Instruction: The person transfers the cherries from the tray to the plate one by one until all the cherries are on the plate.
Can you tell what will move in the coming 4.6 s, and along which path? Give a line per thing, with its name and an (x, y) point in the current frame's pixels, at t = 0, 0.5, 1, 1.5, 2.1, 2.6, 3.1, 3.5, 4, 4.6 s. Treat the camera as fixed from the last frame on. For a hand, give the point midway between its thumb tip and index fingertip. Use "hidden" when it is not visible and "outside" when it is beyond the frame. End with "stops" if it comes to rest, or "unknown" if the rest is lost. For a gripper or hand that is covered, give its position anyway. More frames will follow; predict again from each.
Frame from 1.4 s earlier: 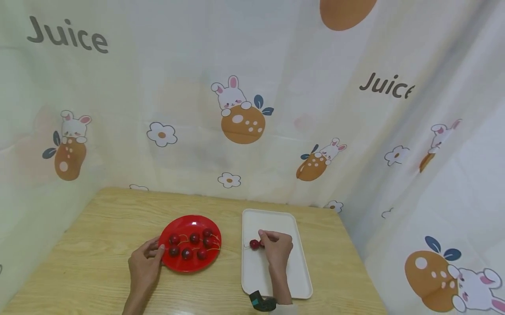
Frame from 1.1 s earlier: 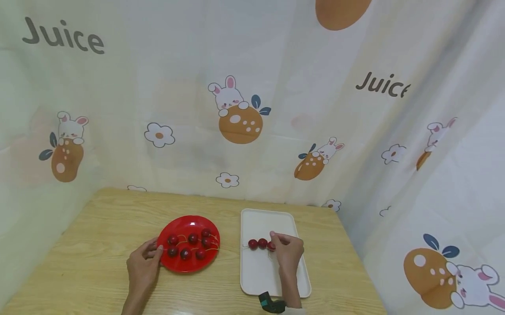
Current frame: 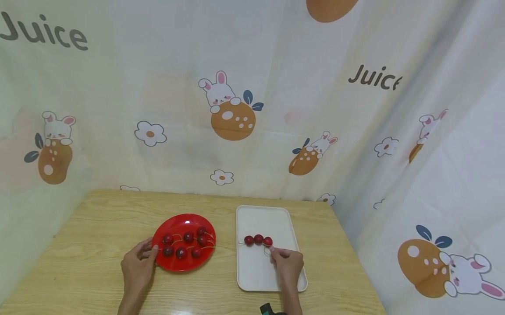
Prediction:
red cherry: (267, 242) (268, 241) (269, 241) (270, 241) (274, 242) (279, 238) (272, 233) (258, 232) (250, 232) (240, 230)
right hand: (279, 246) (276, 248) (278, 249) (281, 249) (286, 248) (290, 241) (285, 235) (273, 232) (266, 231) (256, 230)

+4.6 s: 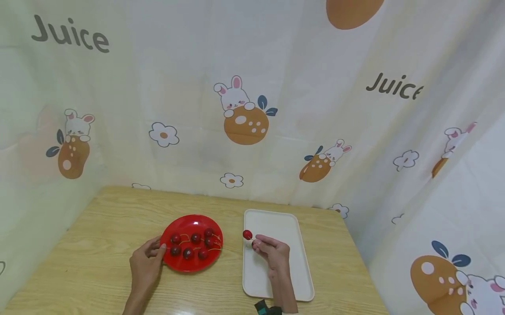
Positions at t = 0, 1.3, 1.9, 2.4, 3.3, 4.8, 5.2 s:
red cherry: (248, 234) (229, 232) (223, 230) (219, 229) (210, 229) (202, 229) (200, 229)
right hand: (264, 235) (247, 233) (241, 233) (237, 231) (229, 229) (219, 226) (217, 226)

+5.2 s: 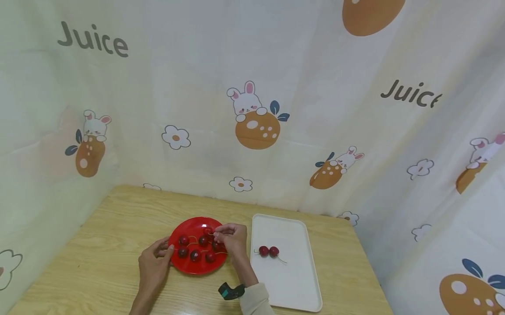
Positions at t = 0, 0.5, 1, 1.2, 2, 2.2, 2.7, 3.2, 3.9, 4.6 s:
right hand: (225, 229) (224, 231) (223, 231) (224, 231) (226, 226) (229, 227) (241, 226) (254, 229) (273, 233) (287, 239)

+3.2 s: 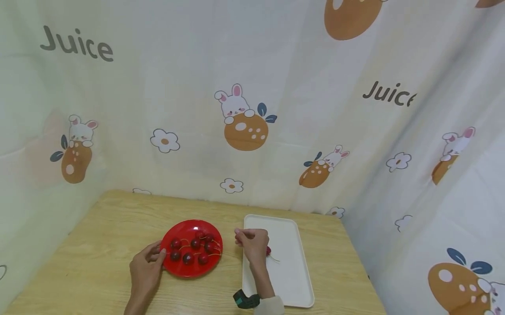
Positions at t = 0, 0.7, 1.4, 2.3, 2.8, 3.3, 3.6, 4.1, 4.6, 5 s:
right hand: (245, 228) (264, 232) (278, 236) (291, 245) (289, 250) stops

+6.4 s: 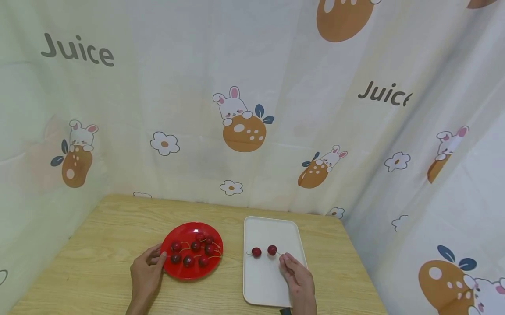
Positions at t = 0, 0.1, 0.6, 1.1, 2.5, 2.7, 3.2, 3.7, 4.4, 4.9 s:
red cherry: (272, 250) (272, 250) (268, 246) (262, 241) (233, 229) (228, 229) (219, 228) (211, 230) (203, 232) (198, 232)
right hand: (292, 251) (292, 251) (289, 247) (282, 241) (256, 228) (251, 228) (242, 228) (234, 228) (226, 229) (221, 228)

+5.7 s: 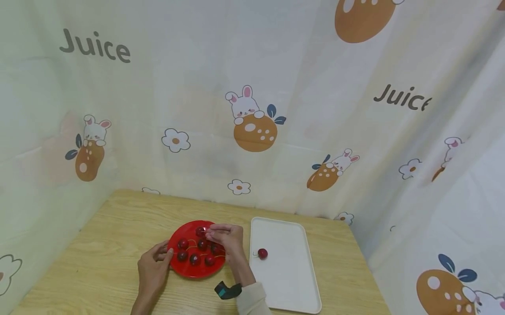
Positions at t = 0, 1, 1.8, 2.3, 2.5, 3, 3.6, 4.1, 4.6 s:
right hand: (220, 226) (214, 230) (212, 234) (215, 232) (221, 230) (241, 229) (259, 232) (266, 238) (263, 247)

